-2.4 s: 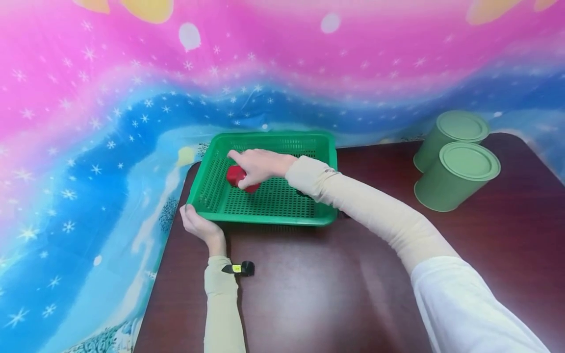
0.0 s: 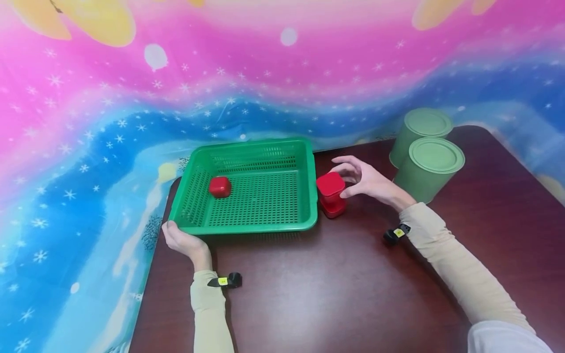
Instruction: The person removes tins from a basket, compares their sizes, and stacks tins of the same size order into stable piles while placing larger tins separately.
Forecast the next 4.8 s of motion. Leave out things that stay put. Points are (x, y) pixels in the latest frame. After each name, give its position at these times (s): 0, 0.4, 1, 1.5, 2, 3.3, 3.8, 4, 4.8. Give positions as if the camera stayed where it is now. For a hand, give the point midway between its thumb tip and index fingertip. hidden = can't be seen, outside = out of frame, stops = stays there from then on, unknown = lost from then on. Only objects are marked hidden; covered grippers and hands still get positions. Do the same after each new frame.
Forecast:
red square tin: (331, 187) (332, 194) (332, 194) (336, 193) (338, 194) (359, 178) stops
red square tin: (334, 208) (334, 208) (334, 208) (334, 209) (336, 209) (355, 194) stops
right hand: (339, 177) (338, 187) (335, 194) (338, 194) (338, 198) (355, 160) (324, 148) (319, 148) (281, 156)

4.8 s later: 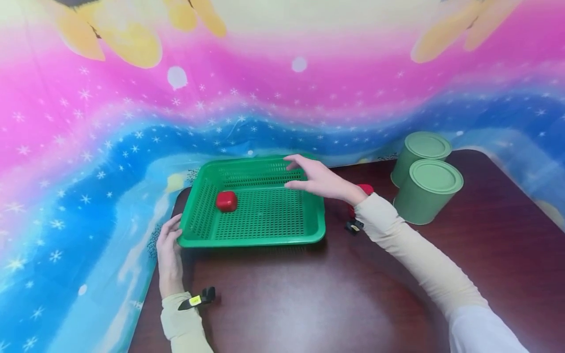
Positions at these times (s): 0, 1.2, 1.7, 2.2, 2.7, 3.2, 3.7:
right hand: (286, 171) (227, 182) (224, 196) (222, 204) (217, 210) (219, 210) (220, 198)

